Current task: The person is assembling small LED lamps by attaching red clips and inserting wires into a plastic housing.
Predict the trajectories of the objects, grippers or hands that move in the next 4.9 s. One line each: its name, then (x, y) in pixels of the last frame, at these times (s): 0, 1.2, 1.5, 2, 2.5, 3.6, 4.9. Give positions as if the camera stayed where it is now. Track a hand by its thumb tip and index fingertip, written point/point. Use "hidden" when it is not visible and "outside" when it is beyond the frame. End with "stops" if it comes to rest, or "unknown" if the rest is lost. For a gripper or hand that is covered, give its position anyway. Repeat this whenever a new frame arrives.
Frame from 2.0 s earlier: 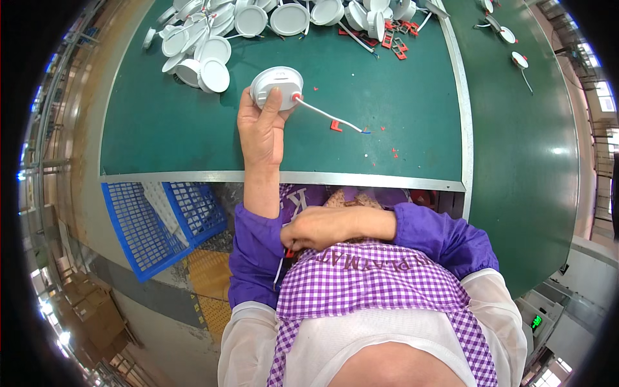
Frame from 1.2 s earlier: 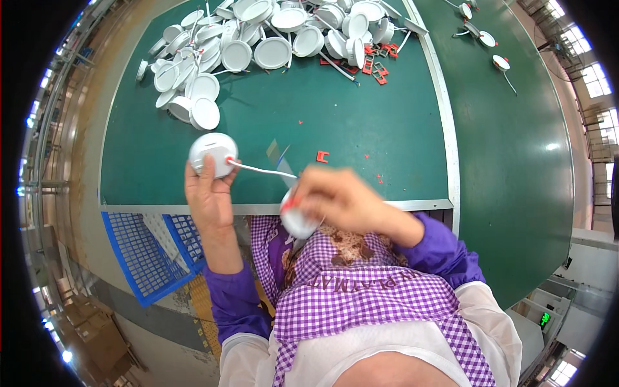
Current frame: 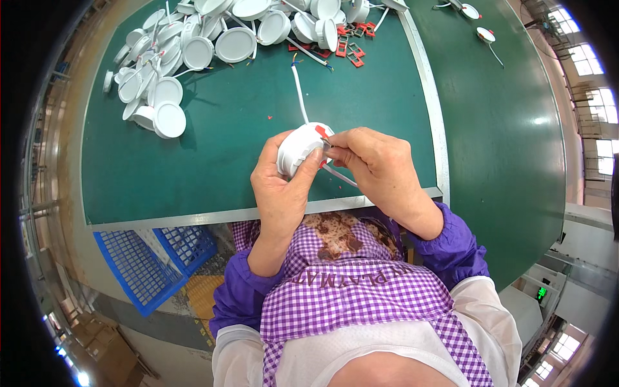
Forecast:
white round LED lamp with wire: (301, 151) (315, 197) (316, 207) (268, 172) (305, 165) (302, 151) (310, 190)
red spring clip: (322, 134) (331, 170) (320, 195) hidden hidden (279, 173) hidden
red spring clip: (356, 60) (356, 60) (356, 60) (355, 56) hidden (326, 136) (335, 174)
left hand: (317, 150)/(303, 134) (336, 195)/(327, 183) (331, 218)/(327, 196) (243, 168)/(251, 150) (296, 164)/(291, 149) (311, 158)/(295, 147) (337, 199)/(324, 175)
right hand: (335, 153)/(338, 143) (332, 177)/(331, 172) (320, 186)/(320, 184) (355, 58)/(357, 54) (366, 100)/(375, 99) (339, 155)/(336, 142) (337, 188)/(328, 158)

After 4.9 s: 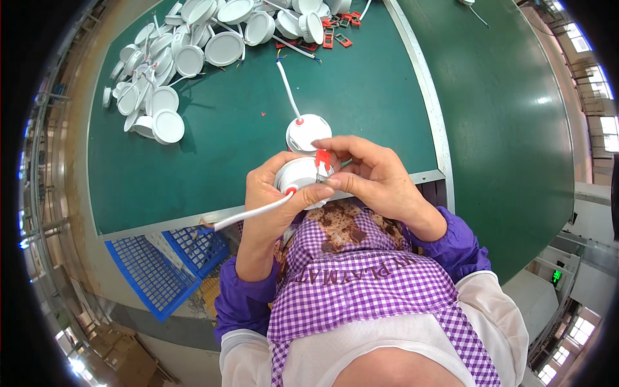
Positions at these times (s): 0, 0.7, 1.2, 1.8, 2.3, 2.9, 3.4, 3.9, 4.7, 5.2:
white round LED lamp with wire: (304, 181) (477, 76) (503, 56) stops
white round LED lamp with wire: (309, 134) (309, 134) (309, 134) (309, 134) (309, 134) (278, 107) (294, 138) (299, 156) (315, 155) (314, 156)
white round LED lamp with wire: (311, 28) (311, 28) (317, 31) (319, 89) (222, 49) (214, 79) stops
white round LED lamp with wire: hidden (297, 16) (308, 25) (304, 61) (200, 31) (192, 80) stops
white round LED lamp with wire: hidden outside outside (321, 41) stops
white round LED lamp with wire: hidden outside outside (370, 11) (380, 19) stops
red spring clip: (322, 161) (484, 72) hidden hidden hidden hidden hidden hidden hidden hidden
red spring clip: hidden hidden hidden hidden hidden hidden hidden (355, 98) (340, 131) (331, 139)
bunch of red spring clips: (338, 26) (338, 26) (338, 26) (339, 94) (340, 77) stops
left hand: (331, 188)/(317, 165) (317, 81)/(296, 45) (323, 37)/(299, 17) (315, 85)/(305, 68) (218, 47)/(202, 40) (264, 76)/(244, 52) (310, 141)/(301, 125) (289, 150)/(286, 137) (325, 153)/(313, 139) (329, 154)/(314, 143)
right hand: (330, 177)/(320, 148) (483, 79)/(481, 77) (349, 6)/(355, 8) (324, 58)/(321, 60) (280, 143)/(285, 105) (320, 47)/(320, 49) (352, 31)/(340, 27) (358, 104)/(357, 95) (353, 132)/(351, 123) (347, 155)/(341, 143)

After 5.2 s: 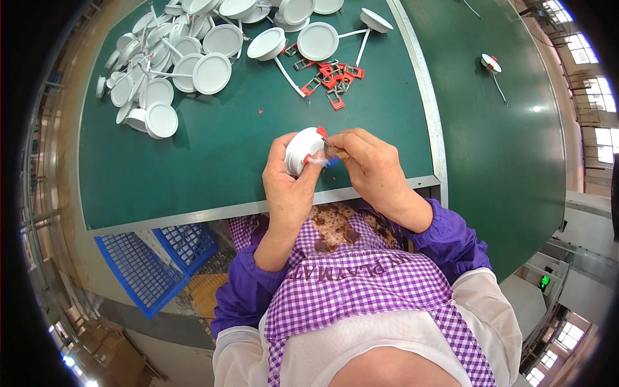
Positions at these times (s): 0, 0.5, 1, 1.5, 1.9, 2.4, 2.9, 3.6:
white round LED lamp with wire: (305, 152) (306, 155) (307, 179) (301, 176) (289, 167) (289, 161) (309, 171) (294, 164)
red spring clip: (323, 135) (326, 135) (324, 155) (322, 158) (307, 172) (288, 190) hidden hidden
red spring clip: (336, 100) (336, 100) (336, 100) (335, 102) (332, 113) (328, 129) (324, 146) (324, 144)
left hand: (320, 150)/(306, 139) (323, 162)/(312, 149) (331, 176)/(317, 160) (311, 176)/(302, 151) (292, 183)/(280, 156) (294, 156)/(290, 145) (317, 167)/(312, 152) (310, 164)/(299, 148)
right hand: (338, 152)/(333, 140) (334, 153)/(336, 131) (331, 153)/(325, 151) (345, 111)/(346, 102) (339, 126)/(346, 120) (346, 130)/(353, 124) (345, 149)/(350, 147) (333, 153)/(330, 152)

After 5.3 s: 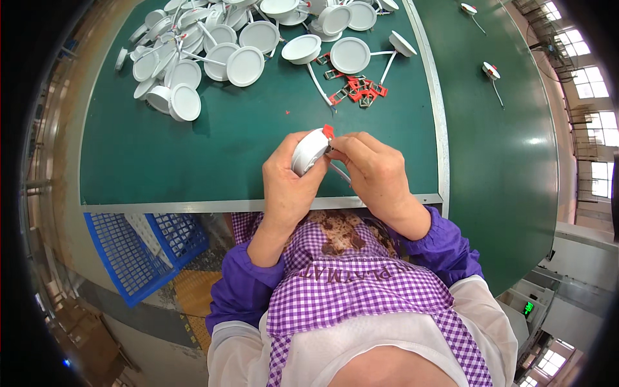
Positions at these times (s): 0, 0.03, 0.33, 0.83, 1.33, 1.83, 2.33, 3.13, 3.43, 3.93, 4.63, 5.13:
white round LED lamp with wire: (310, 152) (310, 152) (315, 173) (332, 176) (388, 152) (388, 162) (395, 171) (510, 73) stops
white round LED lamp with wire: (302, 49) (302, 49) (302, 49) (302, 49) (302, 49) (302, 49) (302, 49) (306, 56) (289, 93) (313, 143) (319, 150) (320, 147)
red spring clip: (329, 134) (328, 133) (336, 158) (346, 161) (405, 145) (381, 152) (390, 152) hidden hidden hidden hidden hidden
red spring clip: hidden hidden hidden hidden hidden hidden hidden (367, 107) (371, 119) (360, 117) (340, 125) (336, 130)
left hand: (326, 154)/(317, 138) (324, 155)/(316, 138) (336, 184)/(326, 163) (356, 186)/(341, 163) (391, 174)/(385, 126) (379, 185)/(379, 160) (390, 172)/(387, 155) (298, 67)/(301, 47) (291, 102)/(287, 87) (319, 149)/(311, 135) (330, 150)/(319, 143) (336, 150)/(325, 135)
right hand: (342, 154)/(337, 140) (341, 152)/(337, 138) (338, 173)/(343, 153) (345, 161)/(349, 158) (410, 136)/(406, 142) (385, 153)/(389, 161) (396, 142)/(396, 157) (365, 114)/(372, 102) (372, 128)/(374, 114) (366, 130)/(371, 120) (351, 137)/(354, 126) (354, 149)/(348, 141)

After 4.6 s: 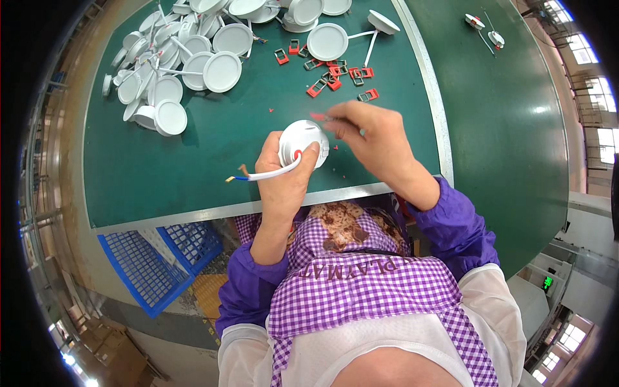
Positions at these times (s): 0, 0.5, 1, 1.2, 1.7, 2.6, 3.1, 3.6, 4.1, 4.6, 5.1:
white round LED lamp with wire: (304, 145) (303, 143) (305, 154) (308, 157) (304, 173) (300, 139) (307, 143) (304, 140) (308, 137) (306, 143) (316, 156)
red spring clip: (320, 117) (316, 123) (325, 134) (323, 136) (322, 150) (311, 165) hidden hidden hidden hidden hidden
red spring clip: (368, 95) (368, 95) (368, 95) (368, 95) (368, 95) (353, 97) (343, 99) (323, 120) (328, 119) (329, 130) (336, 147)
left hand: (314, 144)/(303, 138) (320, 143)/(307, 129) (325, 160)/(317, 141) (327, 164)/(316, 147) (333, 171)/(316, 152) (266, 136)/(280, 128) (314, 146)/(300, 128) (320, 140)/(304, 124) (324, 138)/(309, 121) (319, 153)/(311, 137) (326, 168)/(322, 144)
right hand: (334, 128)/(335, 116) (338, 140)/(329, 132) (330, 152)/(331, 142) (332, 155)/(332, 144) (332, 147)/(333, 145) (365, 104)/(370, 99) (356, 103)/(350, 97) (341, 145)/(334, 128) (346, 143)/(338, 125) (338, 150)/(338, 140) (339, 170)/(340, 164)

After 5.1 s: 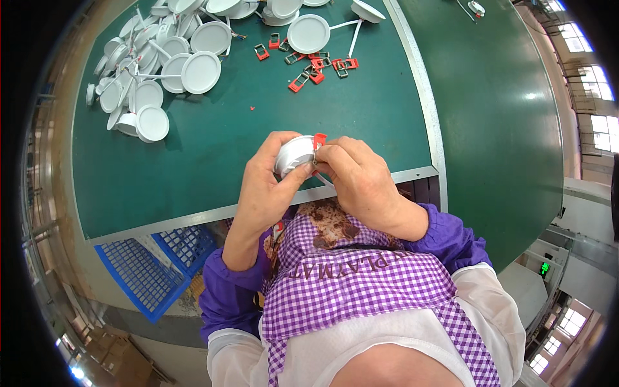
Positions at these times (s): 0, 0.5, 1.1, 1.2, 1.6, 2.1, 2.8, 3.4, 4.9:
white round LED lamp with wire: (296, 157) (300, 181) (293, 167) (291, 165) (285, 161) (277, 165) (440, 64) (487, 62) (487, 62)
white round LED lamp with wire: (201, 72) (201, 72) (201, 72) (201, 72) (201, 72) (201, 72) (201, 72) (207, 76) (262, 138)
red spring clip: (319, 143) (311, 158) (307, 144) (305, 146) (306, 144) (303, 149) (460, 74) hidden hidden
red spring clip: (298, 82) (298, 82) (298, 82) (298, 82) (298, 82) (298, 82) (298, 82) (293, 84) (291, 121)
left hand: (311, 166)/(305, 141) (325, 189)/(315, 163) (309, 163)/(299, 144) (310, 161)/(299, 143) (318, 161)/(302, 142) (321, 172)/(301, 151) (267, 93)/(256, 65) (220, 91)/(196, 43) (272, 140)/(257, 131)
right hand: (324, 167)/(325, 161) (321, 180)/(321, 171) (328, 159)/(321, 144) (327, 161)/(320, 148) (328, 164)/(318, 153) (322, 147)/(317, 135) (457, 78)/(451, 77) (301, 92)/(305, 88) (304, 124)/(303, 113)

